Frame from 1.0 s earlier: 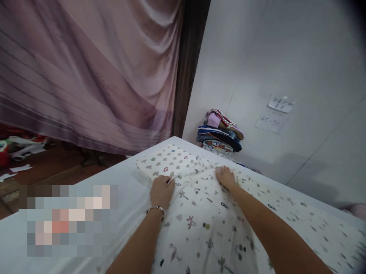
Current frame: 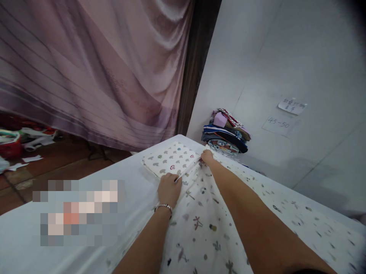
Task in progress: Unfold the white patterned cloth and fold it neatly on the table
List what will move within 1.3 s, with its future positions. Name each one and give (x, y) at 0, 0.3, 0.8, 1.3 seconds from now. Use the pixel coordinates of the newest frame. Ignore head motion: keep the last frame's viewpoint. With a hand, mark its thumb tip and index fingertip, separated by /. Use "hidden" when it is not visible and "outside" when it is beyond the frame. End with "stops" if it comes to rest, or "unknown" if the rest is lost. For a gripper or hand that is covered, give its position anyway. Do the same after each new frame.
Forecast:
white cloth with small mixed prints: (220, 217) (221, 217) (244, 219) (237, 220)
right hand: (199, 151)/(200, 152) (198, 152)/(200, 149) (231, 174)/(231, 170) (210, 166)/(212, 162)

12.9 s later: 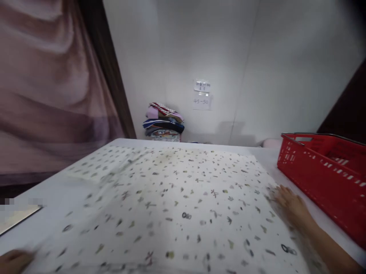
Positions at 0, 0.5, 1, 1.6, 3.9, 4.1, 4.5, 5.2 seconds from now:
white cloth with small mixed prints: (183, 194) (182, 196) (185, 198) (184, 203) (193, 211) (188, 207) (184, 208) (182, 211)

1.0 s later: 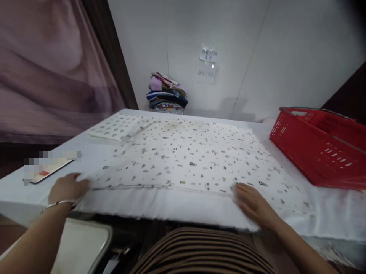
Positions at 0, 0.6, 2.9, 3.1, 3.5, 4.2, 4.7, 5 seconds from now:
white cloth with small mixed prints: (192, 151) (191, 154) (198, 158) (194, 155) (192, 156) (191, 156) (187, 156) (187, 154)
left hand: (87, 179)/(82, 178) (182, 190)/(184, 187) (170, 205)/(176, 203) (172, 207)/(175, 204) (159, 205)/(163, 201) (134, 194)/(139, 194) (130, 200)/(135, 199) (120, 199)/(127, 195)
right hand: (240, 204)/(234, 191) (210, 194)/(205, 191) unknown

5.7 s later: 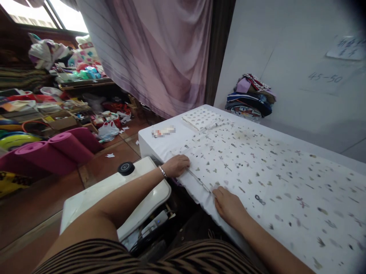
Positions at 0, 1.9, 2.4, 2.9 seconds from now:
white cloth with small mixed prints: (272, 172) (273, 177) (257, 169) (265, 171)
right hand: (217, 199)/(214, 198) (224, 199)/(221, 181) (316, 176)/(308, 175) unknown

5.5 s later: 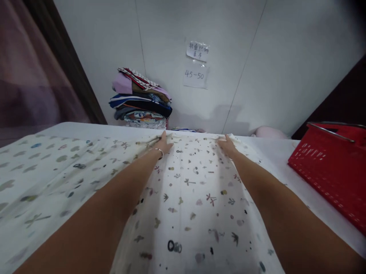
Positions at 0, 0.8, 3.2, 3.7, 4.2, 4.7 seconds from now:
white cloth with small mixed prints: (194, 194) (200, 189) (175, 223) (184, 260) (188, 218) (179, 253)
left hand: (173, 145)/(165, 132) (183, 171)/(184, 161) outside outside outside outside

